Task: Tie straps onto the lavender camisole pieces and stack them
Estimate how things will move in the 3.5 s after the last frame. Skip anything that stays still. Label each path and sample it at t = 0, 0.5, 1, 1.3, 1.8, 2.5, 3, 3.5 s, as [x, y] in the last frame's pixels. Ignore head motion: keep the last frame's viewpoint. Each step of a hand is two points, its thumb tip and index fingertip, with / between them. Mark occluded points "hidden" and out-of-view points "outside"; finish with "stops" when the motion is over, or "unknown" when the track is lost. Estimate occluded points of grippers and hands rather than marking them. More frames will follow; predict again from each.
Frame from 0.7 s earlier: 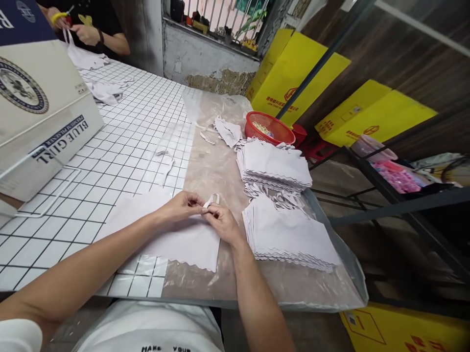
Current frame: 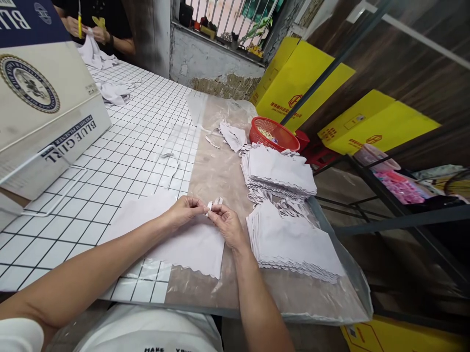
left hand: [213, 209]/[204, 214] [208, 215]/[202, 216] [198, 215]/[194, 218] [196, 215]/[194, 219] [186, 224]/[183, 222] [187, 223]/[186, 227] [188, 224]/[188, 226] [191, 224]/[190, 227]
right hand: [206, 213]/[207, 211] [209, 210]/[212, 204] [200, 212]/[199, 210] [200, 213]/[200, 216] [195, 214]/[195, 218] [190, 218]/[189, 222] [191, 219]/[191, 225] [204, 215]/[204, 219]

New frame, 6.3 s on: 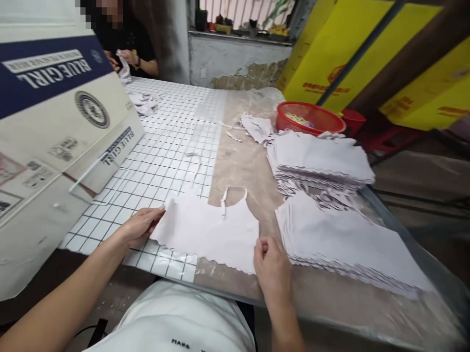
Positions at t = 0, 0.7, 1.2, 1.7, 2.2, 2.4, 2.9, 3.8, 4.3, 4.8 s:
lavender camisole with straps: [207, 231] [207, 230] [196, 231] [203, 231] [203, 237] [201, 235] [190, 233] stops
left hand: [172, 206]/[158, 220] [163, 204]/[152, 211] [153, 208]/[147, 213] [174, 225]/[177, 204] [196, 207]/[202, 194] [196, 206]/[202, 194] [196, 206]/[202, 194] [188, 198]/[197, 182] [181, 183]/[189, 177] [179, 180]/[185, 176]
right hand: [260, 240]/[257, 246] [263, 238]/[263, 245] [248, 268]/[244, 250] [244, 250]/[248, 226] [214, 185]/[212, 187] [198, 165]/[203, 164] [179, 218]/[170, 217] [176, 209]/[188, 213] [178, 212]/[186, 213] [184, 216]/[189, 219]

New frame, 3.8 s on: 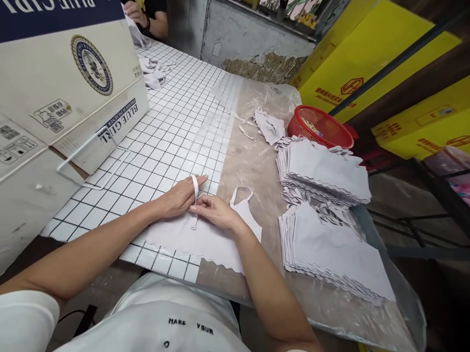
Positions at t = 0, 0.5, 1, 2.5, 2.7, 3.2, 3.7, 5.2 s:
left hand: [198, 195]/[208, 178] [195, 180]/[201, 171] [192, 175]/[196, 169] [189, 211]/[187, 207] [190, 210]/[189, 210] [195, 208]/[190, 211] [195, 208]/[191, 211] [190, 208]/[187, 213]
right hand: [187, 207]/[198, 212] [193, 213]/[197, 213] [198, 219]/[199, 220] [195, 200]/[199, 201] [194, 201]/[198, 202] [192, 205]/[196, 205] [199, 206]/[205, 211] [191, 185]/[198, 192]

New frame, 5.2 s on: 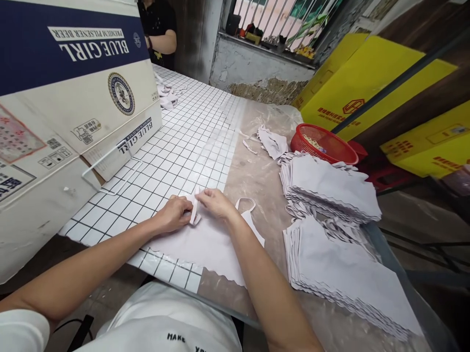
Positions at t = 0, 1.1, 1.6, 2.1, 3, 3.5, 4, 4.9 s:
lavender camisole with straps: [202, 241] [166, 243] [284, 159] [283, 235] [280, 257] [310, 249] [298, 237] [298, 237]
right hand: [195, 194]/[202, 200] [316, 297]/[316, 304] outside [457, 295]/[467, 304] [411, 314]/[425, 331] [336, 276]/[345, 255] unknown

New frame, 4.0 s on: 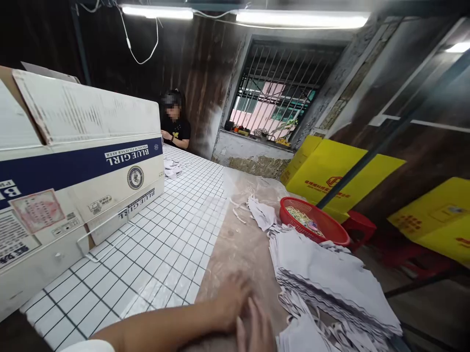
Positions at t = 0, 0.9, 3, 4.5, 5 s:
bunch of crumpled lavender camisoles: [172, 168] [172, 168] [172, 168] [220, 183] [221, 199]
left hand: [253, 316]/[254, 287] [166, 328]/[174, 299] unknown

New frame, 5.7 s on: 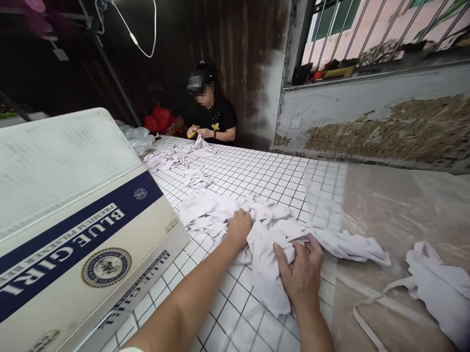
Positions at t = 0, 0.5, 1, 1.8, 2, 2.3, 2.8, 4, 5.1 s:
bunch of crumpled lavender camisoles: [275, 244] [296, 330] hidden outside outside outside outside outside hidden
left hand: [251, 226]/[251, 224] [245, 298]/[260, 273] unknown

